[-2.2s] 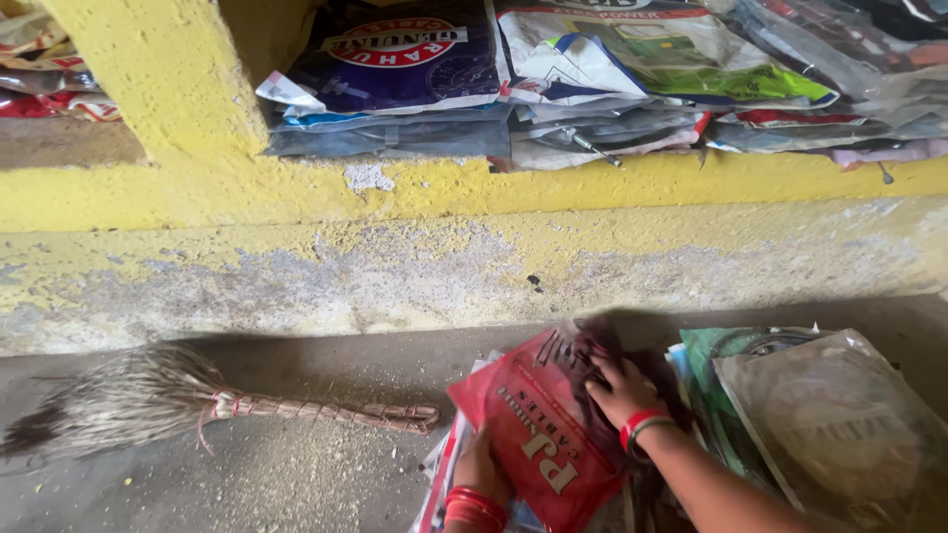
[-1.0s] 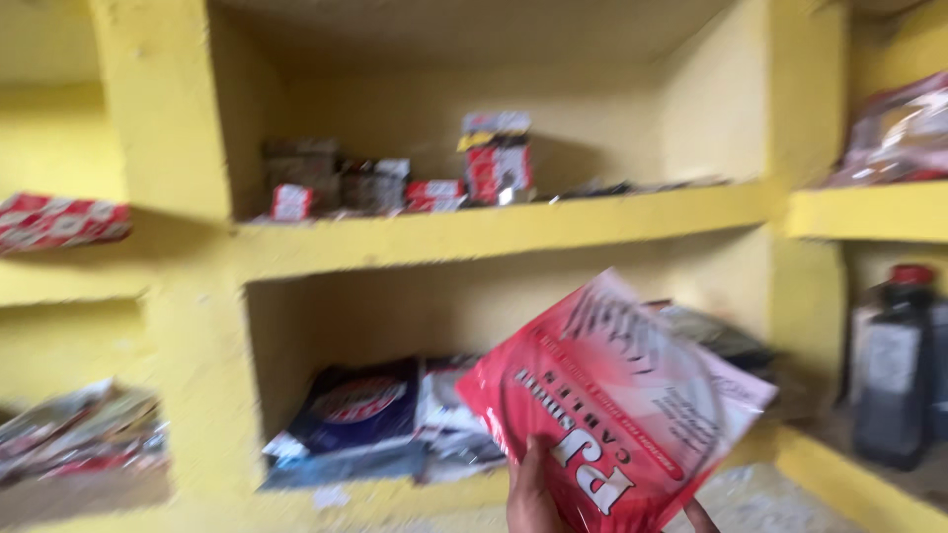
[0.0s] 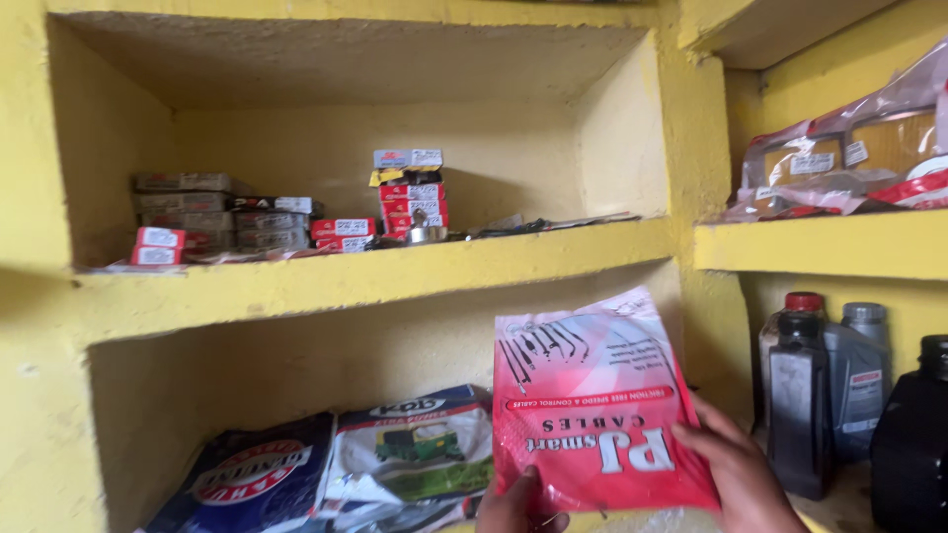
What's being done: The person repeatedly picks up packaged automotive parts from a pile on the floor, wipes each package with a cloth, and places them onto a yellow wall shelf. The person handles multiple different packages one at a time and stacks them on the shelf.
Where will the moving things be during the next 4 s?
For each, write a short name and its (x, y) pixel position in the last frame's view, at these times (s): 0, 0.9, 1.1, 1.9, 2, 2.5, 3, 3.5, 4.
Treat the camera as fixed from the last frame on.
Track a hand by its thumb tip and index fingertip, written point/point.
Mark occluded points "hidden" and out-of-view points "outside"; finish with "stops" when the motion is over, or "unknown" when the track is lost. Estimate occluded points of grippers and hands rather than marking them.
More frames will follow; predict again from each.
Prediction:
red PJ Smart Cables packet: (600, 407) (420, 441) (407, 447) (429, 438) (420, 438) (436, 431) stops
left hand: (528, 466)/(531, 451) (370, 452)/(365, 466) (366, 470)/(348, 481) (377, 454)/(355, 461) (371, 450)/(345, 448) (369, 489)/(352, 471) outside outside outside
right hand: (682, 428)/(669, 394) (481, 441)/(481, 428) (468, 447)/(464, 419) (483, 442)/(493, 440) (461, 442)/(475, 424) (428, 515)/(408, 473) outside outside outside

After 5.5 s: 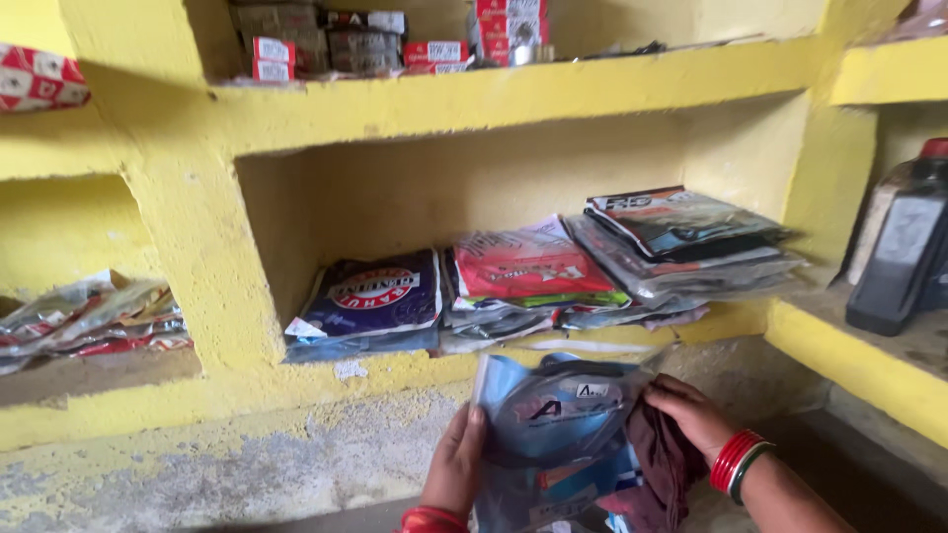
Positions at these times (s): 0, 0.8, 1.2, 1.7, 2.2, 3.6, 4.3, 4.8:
blue A-star cable packet: (560, 437) (610, 427) (600, 400) (602, 458) (601, 440) (409, 256) (380, 294) (375, 287)
maroon cloth: (655, 466) (687, 469) (639, 492) (686, 467) (677, 447) hidden hidden hidden
left hand: (477, 414)/(488, 402) (583, 376)/(522, 382) (583, 405)/(569, 384) (559, 380)/(580, 374) (580, 357)/(604, 353) (346, 282)/(345, 282) (405, 295)/(388, 286) (424, 292)/(389, 274)
right hand: (647, 390)/(634, 389) (679, 388)/(678, 392) (590, 492)/(592, 461) (705, 394)/(691, 387) (681, 375)/(679, 356) (451, 224)/(443, 241) (431, 288)/(430, 289) (437, 289)/(437, 265)

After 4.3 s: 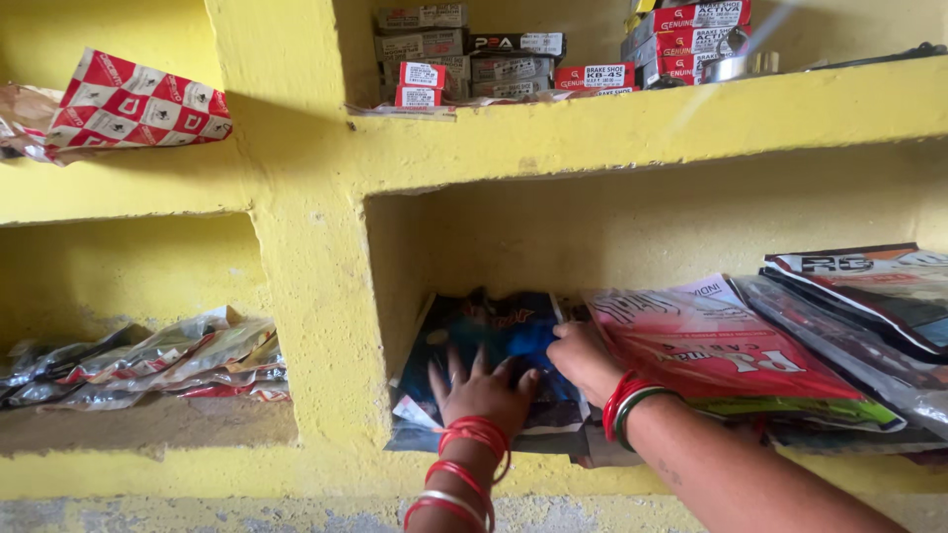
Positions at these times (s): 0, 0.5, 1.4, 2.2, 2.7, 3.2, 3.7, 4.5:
left hand: (532, 371)/(507, 352) (565, 373)/(513, 341) outside outside outside outside outside outside
right hand: (556, 356)/(552, 354) (579, 367)/(575, 331) outside outside outside outside outside outside

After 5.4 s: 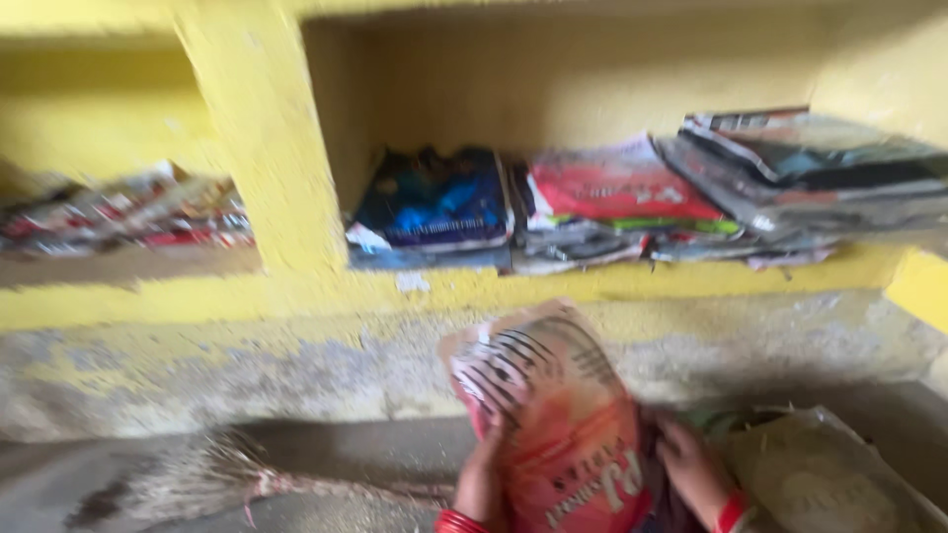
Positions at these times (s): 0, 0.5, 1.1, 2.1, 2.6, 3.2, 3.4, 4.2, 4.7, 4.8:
red PJ Smart Cables packet: (555, 429) (632, 287) (680, 177) (624, 182) (631, 200) stops
black and grey Control Cables packet: (562, 527) (562, 527) (562, 527) (562, 527) (562, 527) (566, 522) (571, 524) (638, 456) (734, 334) (760, 325)
maroon cloth: (667, 466) hidden hidden hidden outside (620, 530) (606, 517) (718, 405) (795, 378) (841, 434)
left hand: (496, 418)/(521, 397) (515, 250)/(541, 245) (603, 193)/(598, 183) (594, 208)/(571, 188) (637, 361)/(660, 340) (517, 504)/(504, 495) (549, 506)/(534, 495) (624, 427)/(615, 381) (682, 361)/(662, 313) (699, 360)/(680, 305)
right hand: (652, 437)/(644, 415) (767, 320)/(736, 302) (789, 189)/(787, 189) (707, 194)/(701, 185) (684, 347)/(662, 330) outside/(610, 497) outside/(579, 504) (686, 353)/(687, 320) (703, 467)/(724, 398) (761, 428)/(779, 380)

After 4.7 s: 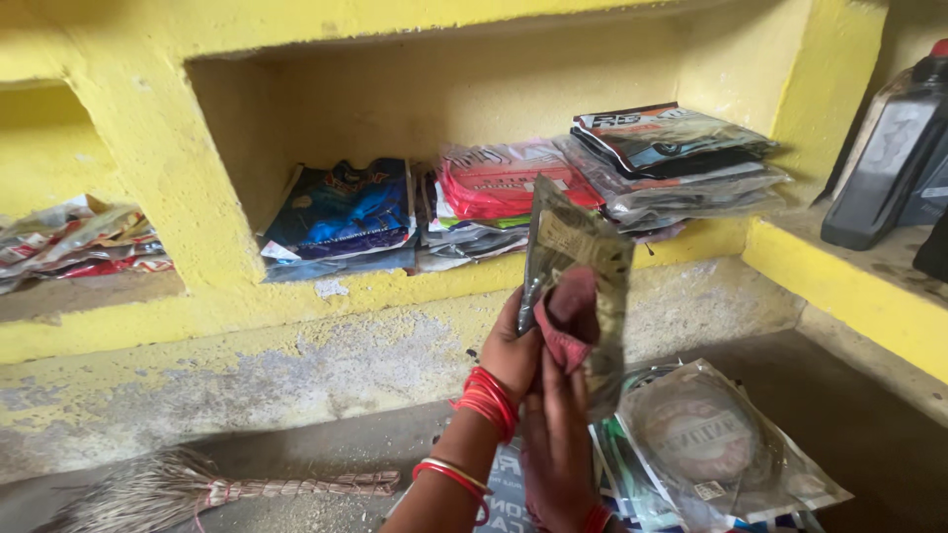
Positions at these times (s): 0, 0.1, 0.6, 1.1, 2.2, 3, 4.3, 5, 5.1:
black and grey Control Cables packet: (578, 296) (592, 287) (643, 316) (594, 357) (551, 255) (568, 252) (515, 176) stops
maroon cloth: (567, 318) (610, 355) (637, 480) (600, 357) (547, 350) hidden (547, 375) (561, 478) (558, 476)
left hand: (544, 323)/(531, 286) (553, 321)/(540, 278) (555, 333)/(517, 285) (542, 312)/(553, 302) (490, 239)/(523, 231) (483, 210)/(499, 223) (490, 189)/(450, 180) (496, 416)/(494, 411) (485, 449)/(477, 436)
right hand: (542, 400)/(554, 344) (593, 366)/(605, 328) (704, 335)/(701, 321) (583, 391)/(593, 365) (541, 383)/(539, 350) (649, 258)/(635, 258) (579, 189)/(568, 182) (550, 415)/(545, 402) (543, 456)/(541, 427)

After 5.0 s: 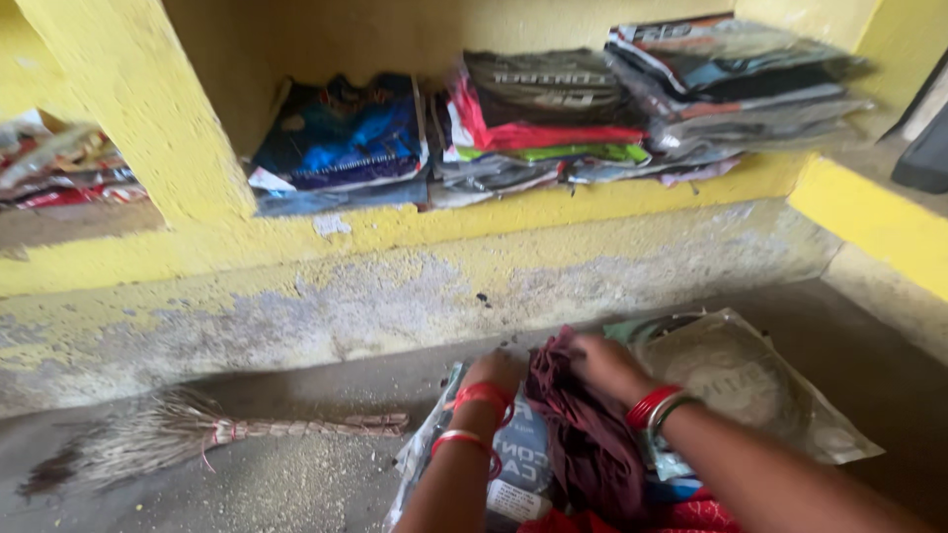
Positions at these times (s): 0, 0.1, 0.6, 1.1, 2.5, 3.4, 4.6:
black and grey Control Cables packet: (511, 452) (511, 452) (498, 451) (515, 382) (683, 232) (612, 241) (622, 82)
maroon cloth: (585, 429) (579, 425) (567, 400) (571, 354) (821, 363) (729, 266) hidden
left hand: (513, 361)/(510, 356) (499, 392)/(490, 379) (470, 417)/(439, 411) (504, 354)/(499, 335) (577, 181)/(515, 174) (594, 260)/(624, 268) (505, 85)/(529, 102)
right hand: (572, 363)/(566, 349) (562, 403)/(560, 373) (572, 434)/(546, 403) (596, 341)/(588, 313) (821, 253)/(789, 228) (608, 311)/(629, 237) (709, 131)/(701, 117)

